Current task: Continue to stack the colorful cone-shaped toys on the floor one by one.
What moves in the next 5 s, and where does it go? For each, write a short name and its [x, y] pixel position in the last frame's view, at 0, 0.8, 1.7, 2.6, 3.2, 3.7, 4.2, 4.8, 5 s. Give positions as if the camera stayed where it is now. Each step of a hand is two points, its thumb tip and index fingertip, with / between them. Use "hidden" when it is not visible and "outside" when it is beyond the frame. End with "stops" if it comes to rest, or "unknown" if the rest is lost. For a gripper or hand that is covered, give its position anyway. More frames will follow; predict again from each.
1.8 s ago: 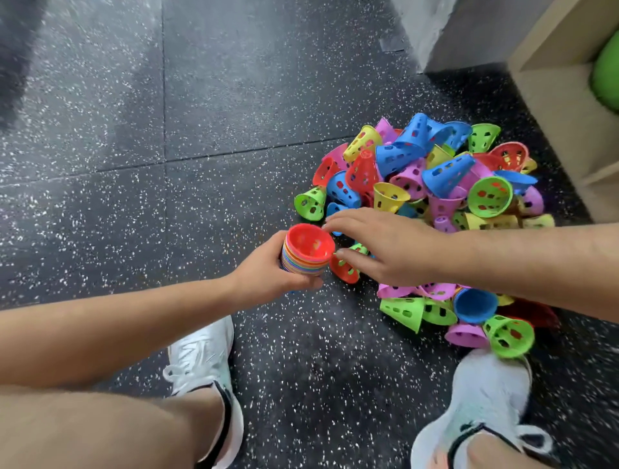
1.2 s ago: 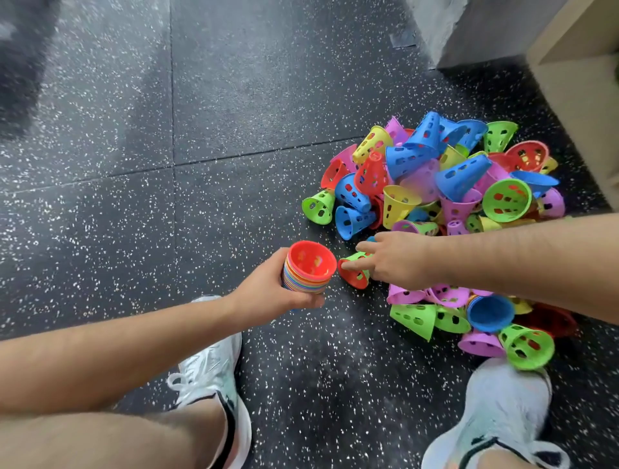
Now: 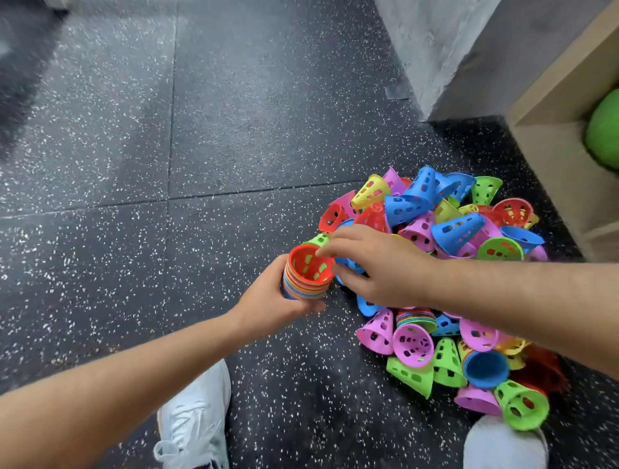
tall stack of multicolored cones: [307, 273] [278, 276] [283, 276] [263, 274] [287, 271] [306, 263] [307, 269] [323, 281] [325, 277]
nested red and green cones: [310, 264] [282, 269] hidden hidden hidden hidden hidden hidden hidden
green perforated cone: [318, 241] [311, 250] [296, 268] [270, 268] [284, 260] hidden hidden hidden hidden
red perforated cone: [333, 218] [333, 218] [333, 218] [309, 218] [303, 257] [314, 253] [316, 260] [331, 270] [333, 267]
red perforated cone: [372, 219] [372, 219] [372, 219] [372, 219] [372, 219] [360, 223] [366, 214] [360, 258] [364, 249]
left hand: [322, 307]/[309, 264] [291, 306]/[279, 267] [297, 307]/[288, 268] [274, 305]/[263, 269] [301, 302]/[292, 265] [311, 297]/[305, 263] [317, 306]/[306, 270] [338, 319]/[324, 274] [338, 315]/[326, 271]
right hand: [335, 266]/[321, 255] [309, 272]/[320, 242] [290, 281]/[293, 245] [319, 232]/[318, 229] [313, 276]/[309, 267] [363, 232]/[368, 192] [371, 225]/[385, 208] [357, 275]/[373, 245] [363, 260]/[386, 244]

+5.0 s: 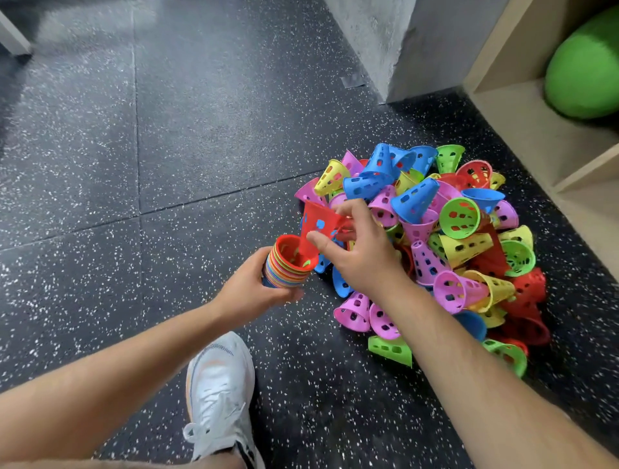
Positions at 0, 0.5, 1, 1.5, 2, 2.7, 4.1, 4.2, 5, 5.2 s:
tall stack of multicolored cones: [287, 263] [297, 254] [301, 264] [305, 275] [313, 283] [320, 287] [292, 293] [292, 293] [289, 288] [285, 271]
red perforated cone: [318, 229] [304, 243] [309, 255] [309, 264] hidden hidden hidden hidden hidden hidden
yellow perforated cone: [366, 230] [366, 230] [365, 220] [330, 243] [321, 273] [327, 277] hidden hidden hidden hidden
nested pink and green cones: [372, 260] [372, 260] [372, 260] [372, 260] [372, 260] [383, 260] [300, 282] [299, 283] hidden hidden
blue perforated cone: [341, 282] [341, 282] [341, 282] [341, 282] [341, 282] [341, 282] [342, 275] [345, 266] [299, 276] [293, 258]
left hand: [302, 297]/[289, 258] [307, 285]/[298, 250] [310, 297]/[300, 263] [312, 308]/[302, 272] [324, 319]/[309, 281] [330, 324]/[317, 283] [300, 328]/[294, 284] [300, 329]/[292, 285] [296, 321]/[291, 285] [295, 303]/[285, 271]
right hand: [311, 237]/[333, 219] [307, 248]/[314, 229] [364, 241]/[365, 236] [348, 249]/[344, 241] [351, 277]/[349, 267] [365, 276]/[391, 255] [331, 294]/[350, 259] [331, 287]/[356, 254] [293, 289]/[306, 256] [306, 251]/[312, 233]

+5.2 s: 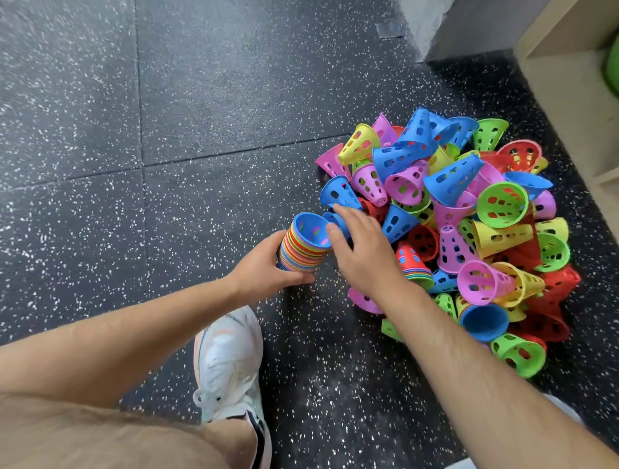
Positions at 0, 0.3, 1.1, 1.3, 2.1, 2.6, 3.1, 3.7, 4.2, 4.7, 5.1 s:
tall stack of multicolored cones: [304, 245] [294, 222] [292, 223] [293, 226] [292, 224] [296, 226] [300, 230] [334, 269] [328, 265] [326, 264] [331, 267]
blue perforated cone: [312, 231] [303, 210] [302, 210] [297, 212] hidden hidden hidden hidden hidden hidden hidden
blue perforated cone: [339, 193] [339, 193] [340, 176] [317, 197] [300, 212] [305, 215] hidden hidden hidden hidden hidden
blue perforated cone: [336, 224] [336, 224] [336, 224] [336, 224] [335, 229] [363, 194] [313, 219] [347, 263] [340, 259] [332, 253] hidden
pink perforated cone: [363, 301] [363, 301] [363, 301] [363, 301] [363, 301] [363, 301] [363, 301] [369, 295] [397, 255] [370, 249] [346, 261]
left hand: [313, 280]/[302, 244] [304, 256]/[292, 221] [298, 258]/[291, 220] [300, 261]/[293, 220] [298, 260]/[292, 221] [298, 264]/[294, 222] [301, 265]/[296, 223] [327, 303]/[329, 256] [322, 299]/[321, 251] [324, 296]/[321, 249] [324, 300]/[326, 252]
right hand: [331, 226]/[336, 206] [342, 195]/[324, 161] [360, 179]/[361, 176] [335, 201]/[337, 197] [339, 244]/[333, 224] [356, 208]/[377, 200] [320, 237]/[339, 203] [365, 312]/[363, 305] [379, 273]/[404, 253] [363, 263]/[384, 227] [375, 280]/[379, 262]

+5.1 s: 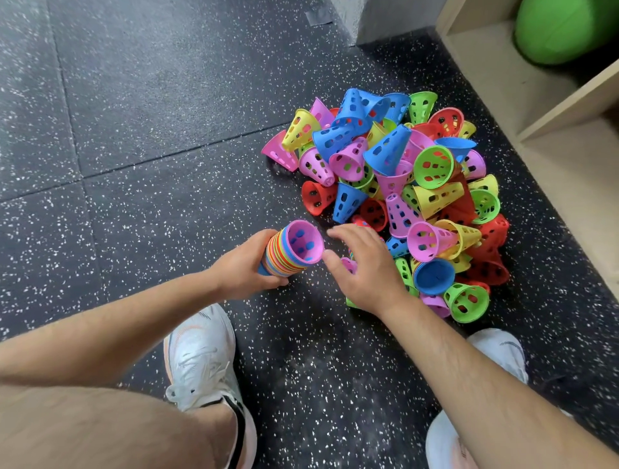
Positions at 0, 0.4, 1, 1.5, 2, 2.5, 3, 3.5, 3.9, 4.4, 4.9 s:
tall stack of multicolored cones: [289, 250] [291, 250] [289, 248] [289, 250] [290, 249] [291, 250] [289, 250] [301, 257] [306, 262] [300, 248] [295, 251]
pink perforated cone: [347, 266] [350, 274] [350, 224] [306, 244] [304, 243] [305, 244] [303, 243] hidden hidden hidden hidden
short stack of cones, red outside and green inside: [361, 223] [361, 223] [361, 223] [361, 223] [358, 242] [374, 240] [332, 219] [324, 253] [329, 262] [320, 241] [311, 242]
green perforated cone: [350, 303] [350, 303] [350, 303] [350, 303] [350, 303] [350, 303] [350, 303] [350, 303] [363, 303] [376, 246] [331, 232]
left hand: [286, 282]/[283, 237] [285, 283]/[283, 237] [285, 281]/[281, 235] [284, 284]/[283, 237] [283, 283]/[281, 237] [285, 283]/[282, 237] [288, 283]/[284, 237] [287, 288]/[294, 244] [287, 291]/[297, 246] [289, 286]/[292, 242] [290, 285]/[290, 241]
right hand: [326, 252]/[330, 236] [350, 283]/[353, 281] [334, 232]/[365, 204] [297, 261]/[315, 221] [353, 265]/[356, 252] [348, 247]/[383, 231] [322, 225]/[349, 193] [332, 270]/[343, 226] [364, 323]/[359, 289] [364, 252]/[377, 234] [311, 225]/[327, 197]

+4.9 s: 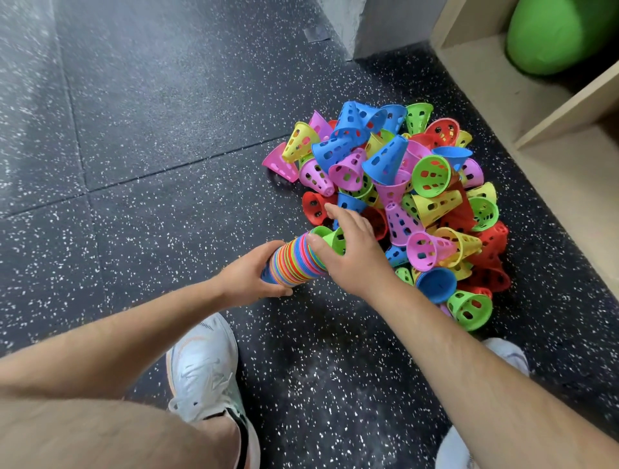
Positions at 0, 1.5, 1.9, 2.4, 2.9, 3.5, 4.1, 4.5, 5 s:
tall stack of multicolored cones: [296, 260] [301, 224] [297, 220] [302, 218] [302, 214] [301, 214] [298, 214] [282, 224] [283, 226]
green perforated cone: [331, 241] [313, 203] [305, 197] hidden hidden hidden hidden hidden hidden
blue perforated cone: [349, 120] [352, 195] [329, 186] [314, 204] [314, 199] [312, 199] hidden hidden hidden
blue perforated cone: [386, 161] [386, 161] [386, 161] [386, 161] [355, 156] [358, 166] [311, 195] [292, 208] [295, 211]
pink perforated cone: [348, 170] [348, 170] [348, 170] [348, 170] [348, 170] [348, 170] [348, 170] [348, 170] [322, 239]
left hand: [292, 295]/[292, 250] [306, 258]/[297, 213] [305, 254]/[292, 212] [308, 251]/[297, 211] [305, 249]/[296, 211] [305, 248]/[295, 210] [306, 247]/[294, 209] [287, 260]/[275, 220] [286, 263]/[276, 220]
right hand: [311, 235]/[327, 207] [367, 205]/[369, 202] [347, 192]/[348, 187] [354, 185]/[360, 177] [341, 172]/[367, 152] [374, 160]/[369, 150] [305, 194]/[314, 183] [326, 216]/[325, 215] [315, 256]/[327, 222]

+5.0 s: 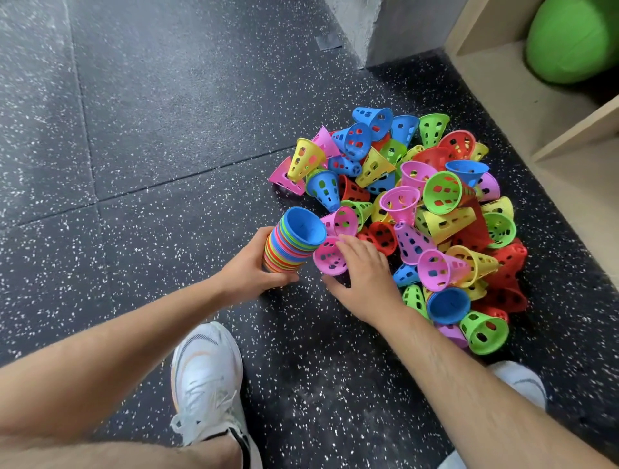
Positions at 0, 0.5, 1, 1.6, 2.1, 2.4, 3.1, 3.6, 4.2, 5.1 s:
tall stack of multicolored cones: [291, 242] [291, 241] [293, 244] [287, 240] [289, 239] [292, 241] [267, 234] [246, 227] [265, 235] [295, 241]
pink perforated cone: [331, 256] [351, 216] [309, 228] [298, 224] [302, 223] [305, 226] hidden hidden hidden hidden
pink perforated cone: [340, 221] [340, 221] [340, 221] [337, 225] [333, 206] [336, 190] [274, 211] [249, 198] [275, 214] hidden
blue perforated cone: [324, 190] [324, 190] [324, 190] [324, 190] [324, 190] [324, 190] [324, 190] [264, 224] [257, 177] [310, 221]
left hand: [294, 280]/[284, 235] [292, 280]/[282, 235] [300, 282]/[288, 236] [291, 279]/[279, 235] [292, 277]/[282, 234] [293, 279]/[284, 236] [276, 271]/[261, 234] [262, 258]/[243, 227] [266, 272]/[255, 234] [293, 281]/[286, 237]
right hand: [323, 274]/[336, 238] [355, 211]/[376, 193] [304, 241]/[310, 215] [335, 235]/[341, 228] [355, 216]/[350, 212] [363, 199]/[362, 187] [313, 216]/[305, 196] [289, 245]/[277, 240] [306, 183]/[301, 177] [348, 244]/[345, 231]

